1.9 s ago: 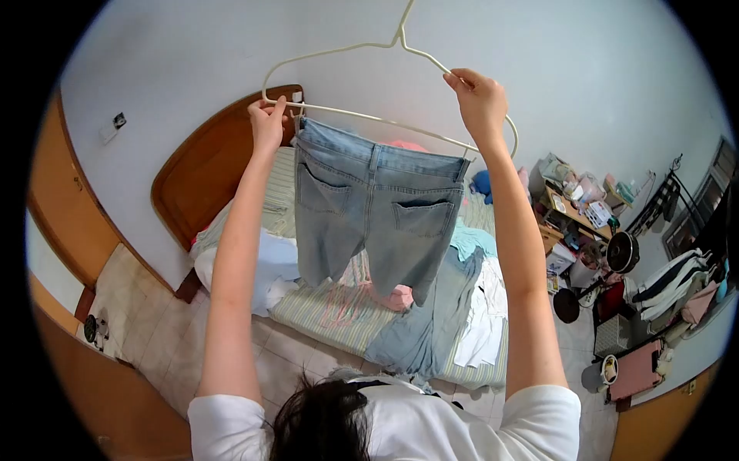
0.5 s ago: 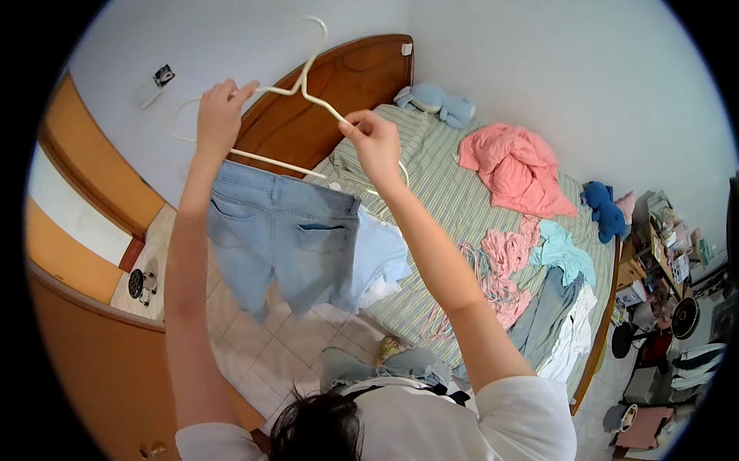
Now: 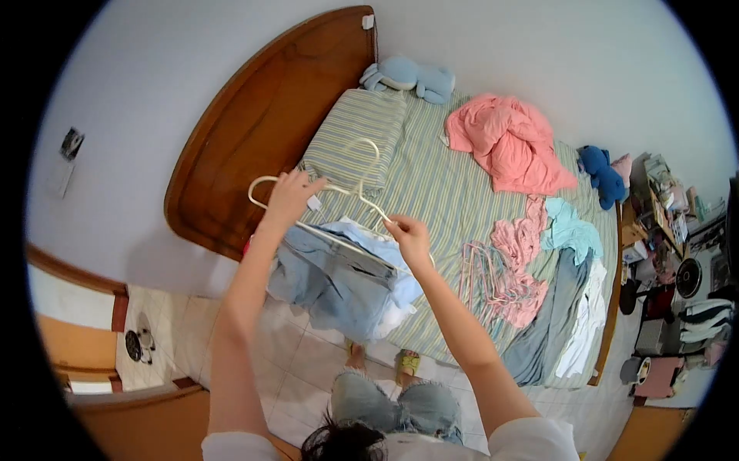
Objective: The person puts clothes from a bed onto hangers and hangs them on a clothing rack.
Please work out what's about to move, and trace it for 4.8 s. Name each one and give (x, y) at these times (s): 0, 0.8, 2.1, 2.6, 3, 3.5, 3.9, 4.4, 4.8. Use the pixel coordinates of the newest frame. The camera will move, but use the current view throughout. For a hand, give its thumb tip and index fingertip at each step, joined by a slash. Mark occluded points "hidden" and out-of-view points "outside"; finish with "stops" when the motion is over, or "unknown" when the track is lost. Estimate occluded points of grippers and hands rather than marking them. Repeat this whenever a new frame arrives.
denim shorts on a cream hanger: (333, 280) (343, 274) (344, 277) (343, 276) (341, 275) (328, 296) (312, 350) outside outside
light blue and white tops on hangers: (375, 248) (375, 248) (370, 260) (371, 262) (369, 269) (365, 263) (380, 246) (585, 346) (656, 415)
left hand: (307, 190)/(323, 181) (348, 229)/(353, 226) (362, 231)/(366, 228) (361, 234)/(363, 233) (356, 240)/(358, 238) (344, 241)/(350, 235) (323, 240)/(333, 225) unknown
right hand: (386, 223)/(387, 221) (386, 245)/(388, 247) (383, 240)/(386, 233) (380, 244)/(386, 244) (370, 250)/(370, 243) (361, 251)/(365, 246) (352, 255)/(372, 251) unknown

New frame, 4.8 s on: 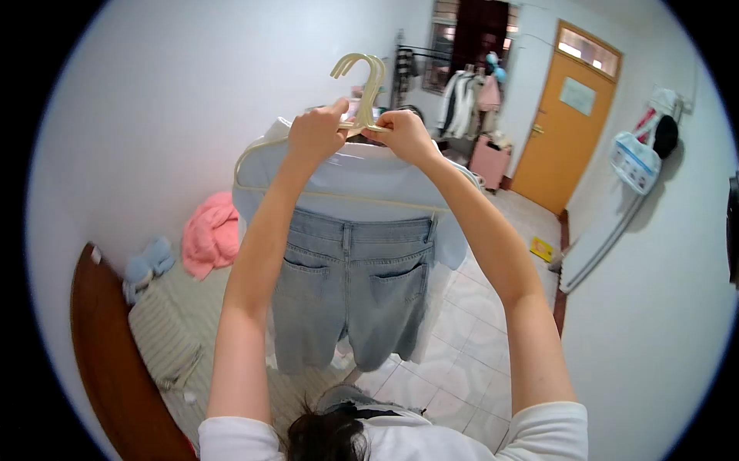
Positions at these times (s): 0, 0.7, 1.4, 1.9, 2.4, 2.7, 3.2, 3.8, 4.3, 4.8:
denim shorts on a cream hanger: (349, 277) (491, 235) (542, 196) (521, 150) (509, 127) (504, 122) (479, 105) (457, 94) (446, 88) (442, 84)
light blue and white tops on hangers: (360, 184) (517, 181) (553, 163) (532, 129) (518, 113) (510, 110) (486, 94) (463, 85) (453, 83) (451, 83)
left hand: (341, 124)/(341, 115) (519, 144)/(525, 139) (548, 133)/(550, 127) (529, 108)/(531, 104) (506, 92)/(507, 90) (495, 89)/(495, 88) (475, 78)/(475, 77) (459, 70)/(459, 75) (450, 68)/(451, 71) (453, 68)/(455, 70)
right hand: (364, 134)/(378, 135) (531, 153)/(531, 147) (559, 139)/(560, 137) (542, 118)/(548, 126) (522, 104)/(521, 105) (509, 99)/(508, 99) (485, 85)/(485, 85) (461, 78)/(461, 78) (449, 72)/(449, 73) (451, 69)/(450, 69)

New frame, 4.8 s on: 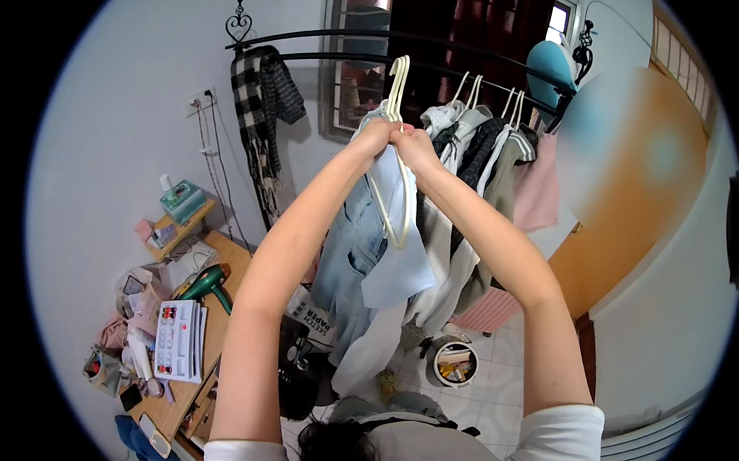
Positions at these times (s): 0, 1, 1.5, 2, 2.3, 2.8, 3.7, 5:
denim shorts on a cream hanger: (346, 248) (373, 175) (373, 190) (373, 218) (371, 222) (361, 228) hidden hidden
light blue and white tops on hangers: (395, 230) (398, 159) (401, 159) (401, 172) (400, 170) (386, 165) (408, 168) (409, 163)
left hand: (402, 125)/(411, 132) (428, 86)/(435, 92) (432, 91)/(438, 98) (433, 102)/(440, 108) (434, 102)/(438, 108) (418, 117)/(418, 108) (406, 137)/(404, 128) (429, 115)/(427, 111)
right hand: (388, 135)/(382, 135) (412, 90)/(413, 89) (422, 94)/(419, 96) (425, 105)/(420, 106) (426, 105)/(425, 112) (409, 124)/(415, 103) (441, 191)/(443, 184) (471, 130)/(470, 111)

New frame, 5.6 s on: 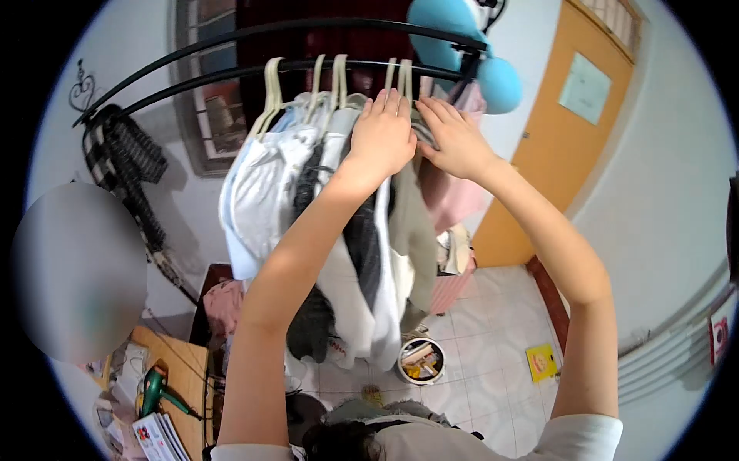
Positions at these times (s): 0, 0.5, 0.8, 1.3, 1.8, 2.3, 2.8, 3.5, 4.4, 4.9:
left hand: (407, 131)/(401, 100) (633, 268)/(645, 240) (681, 390)/(698, 373) unknown
right hand: (424, 143)/(422, 101) (644, 286)/(659, 261) (680, 395)/(695, 383) unknown

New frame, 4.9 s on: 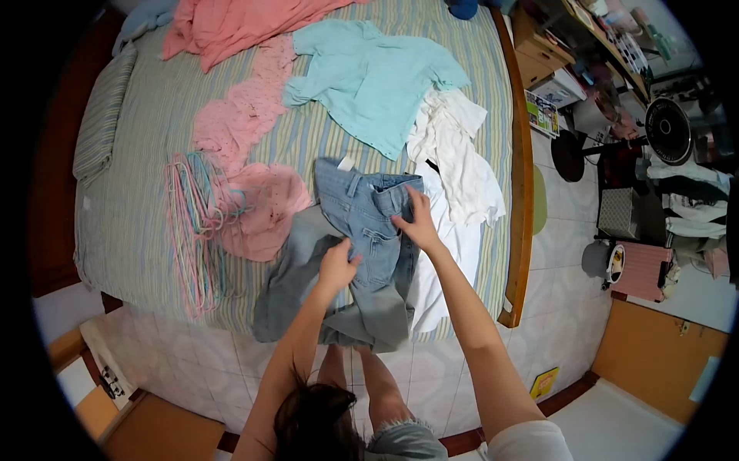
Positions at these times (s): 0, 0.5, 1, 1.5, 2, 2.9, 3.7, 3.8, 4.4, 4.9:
long blue jeans: (360, 259) (348, 280) (348, 305) (297, 295) (289, 290) (303, 273) (312, 275) stops
cream plastic hanger: hidden hidden hidden hidden (135, 246) (135, 246) (135, 246) (137, 252) (174, 294) (268, 272)
pink plastic hanger: hidden hidden hidden hidden (146, 247) (176, 234) (170, 240) stops
left hand: (358, 259)/(353, 247) (329, 255)/(331, 234) (290, 290)/(299, 270) (189, 292)/(190, 271) (200, 279)/(202, 257) (171, 255)/(175, 256) (177, 258)/(174, 248) (181, 258)/(181, 251) (247, 275)/(242, 251) (222, 258)/(214, 251)
right hand: (393, 217)/(407, 188) (397, 262)/(385, 245) (429, 328)/(429, 304) (406, 235)/(420, 223) (265, 231)/(254, 215) (241, 269)/(236, 254) (196, 236)/(199, 228) (176, 245)/(179, 236) (222, 243)/(221, 223) (320, 224)/(329, 225)

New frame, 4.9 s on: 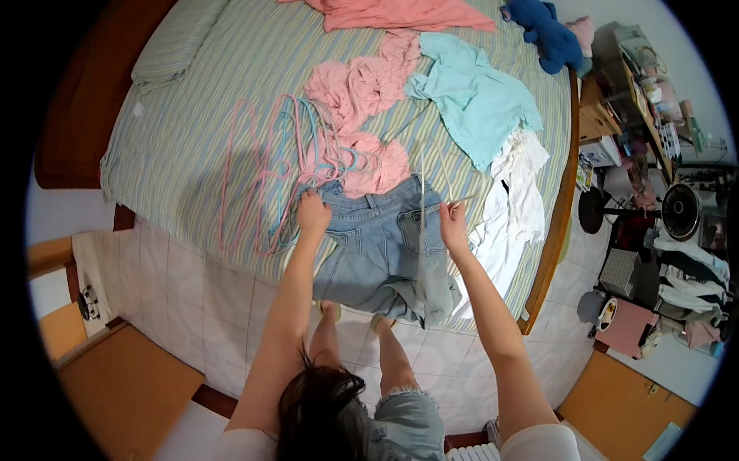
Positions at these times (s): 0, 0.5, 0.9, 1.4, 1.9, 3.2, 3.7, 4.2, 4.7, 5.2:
long blue jeans: (381, 248) (381, 247) (382, 249) (383, 249) (381, 247) (392, 246) (428, 278) (526, 388) hidden hidden
cream plastic hanger: (420, 225) (401, 218) (393, 220) (397, 221) (347, 178) (378, 187) (531, 276) hidden hidden hidden
left hand: (322, 205)/(315, 196) (316, 200)/(319, 196) (323, 207)/(325, 199) (306, 203)/(323, 207) (276, 216)/(298, 218) (286, 219)/(296, 235) (294, 210)/(301, 243) unknown
right hand: (444, 202)/(447, 205) (437, 186)/(440, 207) (425, 177)/(436, 195) (431, 190)/(434, 202) (485, 169)/(489, 161) (462, 194)/(463, 197) (538, 188)/(544, 185) unknown

